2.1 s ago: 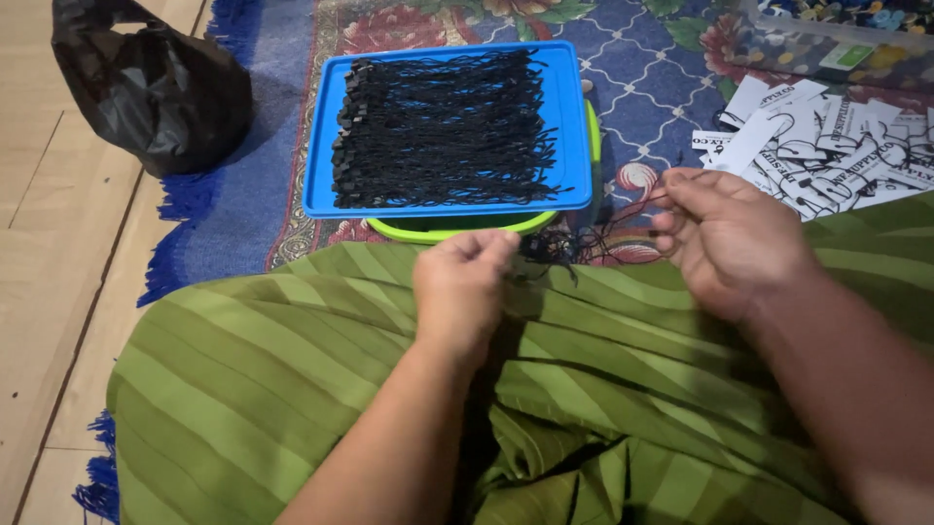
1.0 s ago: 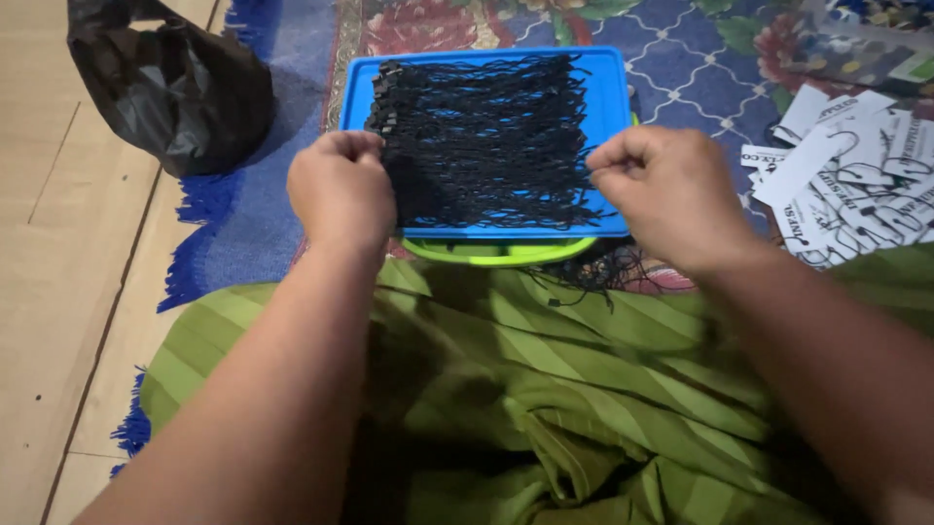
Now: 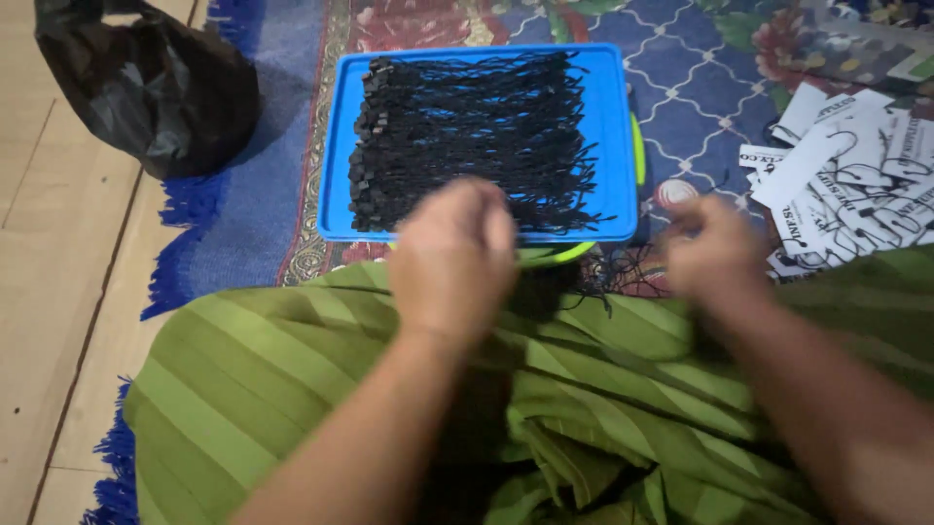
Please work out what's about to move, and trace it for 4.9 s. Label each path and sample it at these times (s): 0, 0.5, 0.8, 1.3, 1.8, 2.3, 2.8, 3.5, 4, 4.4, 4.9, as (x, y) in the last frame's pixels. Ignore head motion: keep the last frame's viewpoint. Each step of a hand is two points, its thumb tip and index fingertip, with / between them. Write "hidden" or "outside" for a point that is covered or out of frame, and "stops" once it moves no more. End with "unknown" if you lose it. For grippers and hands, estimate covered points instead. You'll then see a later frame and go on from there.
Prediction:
tangled bunch of black tag strings: (601, 274) (607, 288) (641, 275) (625, 285) (619, 285) (619, 285) (616, 283) stops
black tag string: hidden hidden hidden hidden hidden hidden hidden (576, 269) (532, 200) (493, 144) (474, 117)
left hand: (488, 210)/(494, 203) (609, 321)/(613, 275) (636, 303)/(629, 291) (624, 325)/(627, 316) (645, 339)/(647, 312) (626, 321)/(637, 324) (623, 305)/(627, 267) (492, 260)/(493, 238) (417, 200)/(420, 187) (380, 147)/(383, 145) (373, 128)/(374, 128)
right hand: (680, 252)/(675, 223) (628, 305)/(619, 295) (677, 270)/(673, 259) (725, 238)/(705, 251) (647, 319)/(642, 328) (649, 338)/(648, 357) (612, 323)/(608, 318) (668, 281)/(653, 285) (655, 210)/(641, 205) (618, 158)/(607, 140) (589, 115)/(576, 112)

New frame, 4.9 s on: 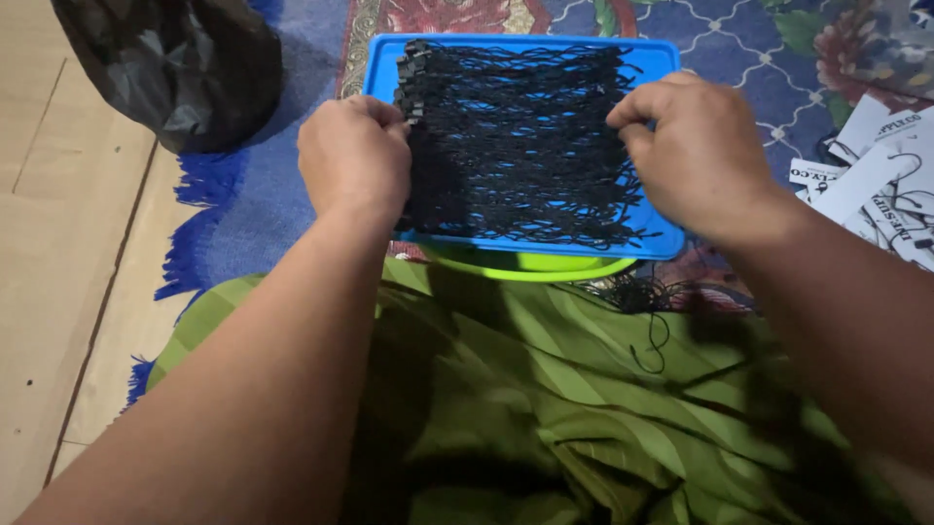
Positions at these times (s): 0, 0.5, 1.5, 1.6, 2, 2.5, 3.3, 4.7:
tangled bunch of black tag strings: (636, 293) (636, 293) (674, 321) (661, 320) (651, 313) (664, 330) (655, 318) (650, 310)
left hand: (395, 131)/(396, 129) (434, 145)/(431, 152) (693, 365)/(690, 357) (684, 374)/(686, 366) (687, 392)/(681, 374) (685, 402)/(681, 344) (675, 388)/(669, 393) (656, 366)/(658, 370)
right hand: (636, 130)/(621, 125) (758, 174)/(752, 164) (701, 328)/(688, 320) (687, 367)/(669, 350) (693, 343)/(674, 344) (699, 348)/(688, 359) (694, 371)/(686, 379) (818, 274)/(796, 279)

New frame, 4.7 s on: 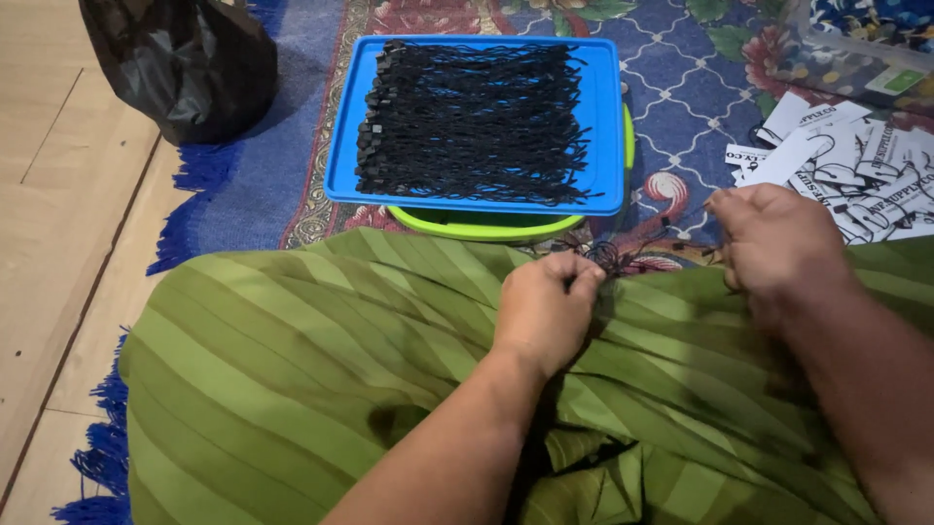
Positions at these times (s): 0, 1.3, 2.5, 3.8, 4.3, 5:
black tag string: hidden hidden (568, 186) (483, 70) hidden hidden
left hand: (590, 276)/(595, 285) (585, 263)/(596, 261) (458, 187)/(465, 171) (382, 72)/(380, 64) (567, 208)/(575, 215) (612, 283)/(616, 283)
right hand: (724, 200)/(712, 211) (664, 252)/(655, 262) (683, 214)/(679, 205) (592, 81)/(586, 69) (625, 289)/(620, 281) (684, 245)/(664, 247)

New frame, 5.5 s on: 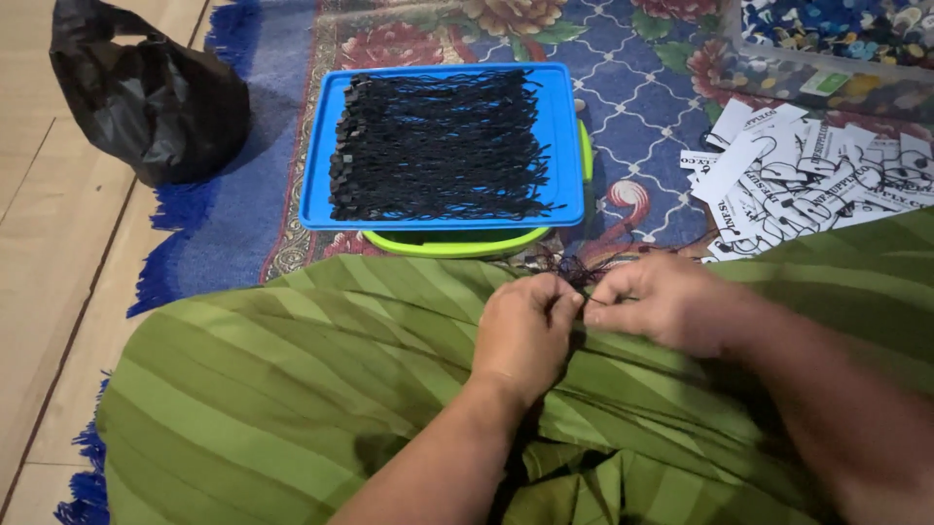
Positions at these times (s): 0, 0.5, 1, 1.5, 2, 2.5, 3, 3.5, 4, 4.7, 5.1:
black tag string: hidden hidden hidden hidden hidden hidden hidden (512, 200) (449, 120) (443, 103) hidden
left hand: (568, 301)/(568, 310) (565, 294)/(570, 305) (552, 296)/(554, 303) (576, 296)/(579, 308) (560, 297)/(578, 277) (578, 312)/(563, 256) (526, 278)/(531, 270) (408, 203)/(408, 196) (347, 132)/(352, 130) (354, 108)/(356, 101) (556, 248)/(552, 255)
right hand: (600, 321)/(601, 331) (636, 244)/(626, 252) (668, 218)/(645, 241) (621, 254)/(612, 263) (582, 305)/(565, 285) (601, 285)/(599, 300) (618, 277)/(609, 290) (627, 209)/(613, 203) (554, 119)/(549, 115) (546, 105)/(535, 100) (607, 283)/(599, 256)

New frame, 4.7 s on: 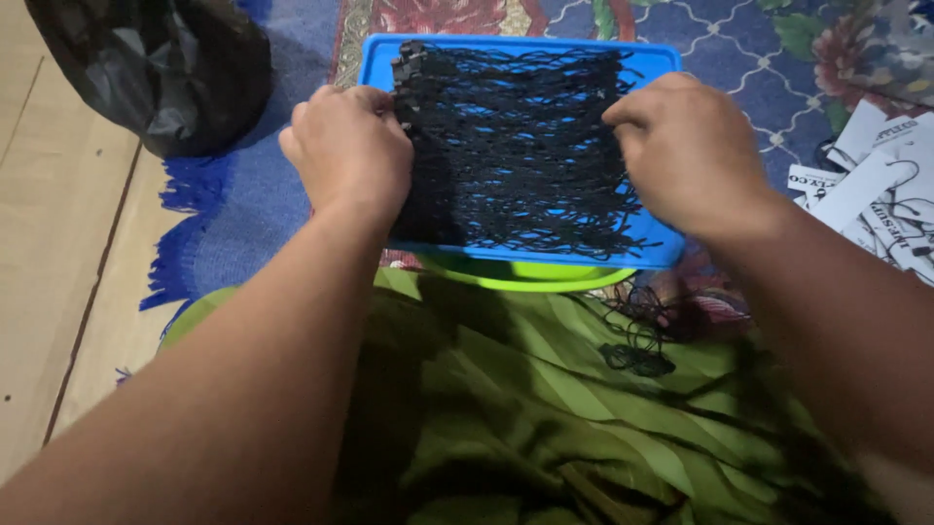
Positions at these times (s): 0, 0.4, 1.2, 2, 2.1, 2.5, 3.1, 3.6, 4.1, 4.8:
tangled bunch of black tag strings: (639, 324) (639, 324) (659, 338) (664, 325) (657, 313) (653, 314) (656, 310) (659, 307) (641, 309) (619, 348)
left hand: (385, 116)/(387, 105) (649, 350)/(639, 349) (676, 376)/(673, 356) (678, 381)/(682, 385) (662, 372)/(670, 387) (663, 378)/(671, 393) (675, 400)/(682, 395) (690, 407)/(697, 397) (631, 369)/(650, 347) (431, 205)/(427, 197)
right hand: (636, 127)/(618, 117) (677, 341)/(670, 306) (689, 357)/(665, 336) (714, 340)/(695, 330) (743, 328)/(740, 320) (848, 278)/(833, 280) (680, 405)/(631, 358) (698, 397)/(700, 412) (733, 364)/(715, 370) (718, 232)/(701, 216)

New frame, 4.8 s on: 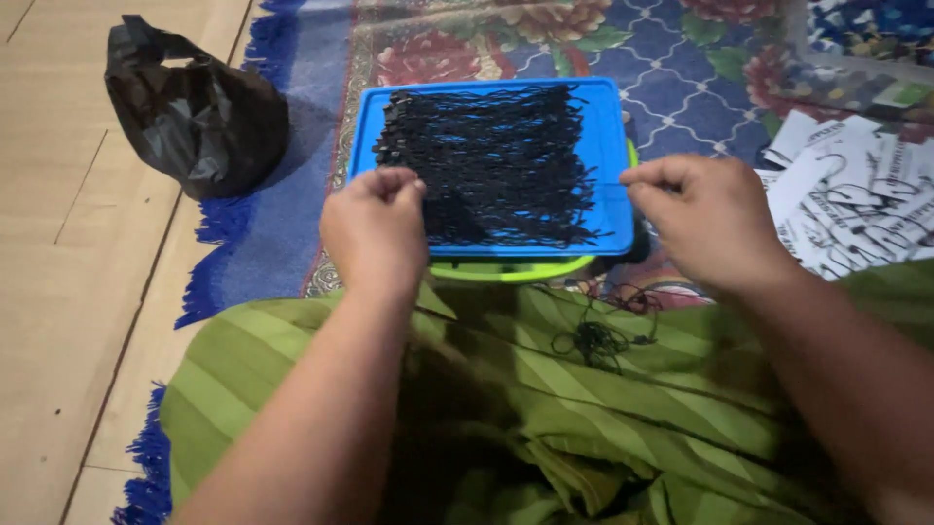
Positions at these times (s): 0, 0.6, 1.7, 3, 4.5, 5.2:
tangled bunch of black tag strings: (598, 335) (598, 335) (615, 308) (620, 292) (600, 297) (600, 296)
black tag string: (522, 182) (476, 137) hidden hidden hidden hidden
left hand: (410, 190)/(407, 186) (381, 143)/(390, 147) (638, 338)/(633, 294) (631, 319)/(608, 290) (611, 322)/(604, 331) (584, 304)/(575, 304)
right hand: (640, 195)/(630, 186) (575, 145)/(568, 141) (638, 313)/(629, 306) (653, 290)/(647, 308) (607, 317)/(606, 321) (754, 239)/(748, 221)

